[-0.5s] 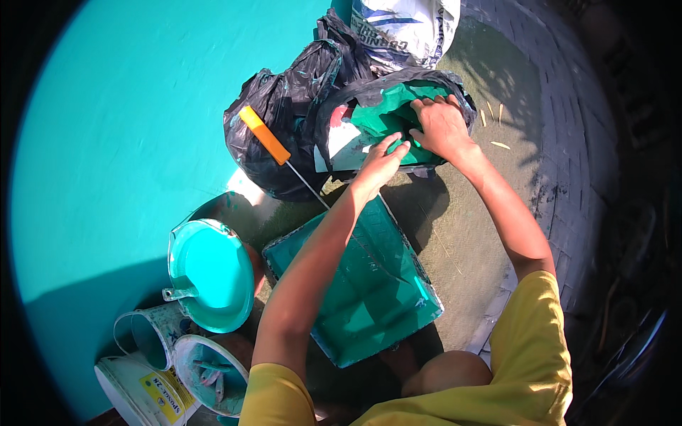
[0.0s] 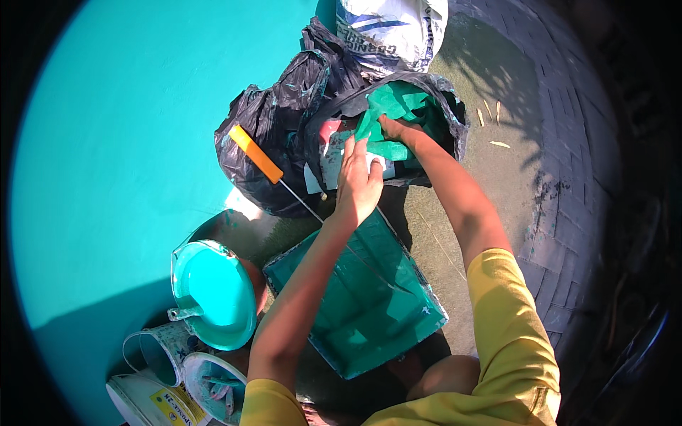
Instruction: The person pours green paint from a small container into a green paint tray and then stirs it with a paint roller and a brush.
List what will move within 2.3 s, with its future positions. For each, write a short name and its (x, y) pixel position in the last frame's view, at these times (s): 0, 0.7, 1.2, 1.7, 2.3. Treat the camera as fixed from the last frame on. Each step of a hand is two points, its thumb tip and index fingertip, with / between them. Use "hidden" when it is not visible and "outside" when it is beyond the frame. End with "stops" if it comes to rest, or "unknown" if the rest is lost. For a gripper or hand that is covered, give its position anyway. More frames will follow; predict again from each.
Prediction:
green fabric bag: (396, 117) (407, 111) (407, 139) (413, 152) (408, 151)
open black plastic bag: (384, 130) (392, 128) (389, 153) stops
left hand: (373, 160)/(365, 136) (374, 119)/(369, 96) (370, 160)/(376, 131) (377, 185)/(379, 127) (322, 182)/(306, 150)
right hand: (384, 133)/(385, 126) (396, 133)/(395, 126) (398, 158)/(394, 152) (488, 171)/(467, 155) (522, 201)/(505, 174)

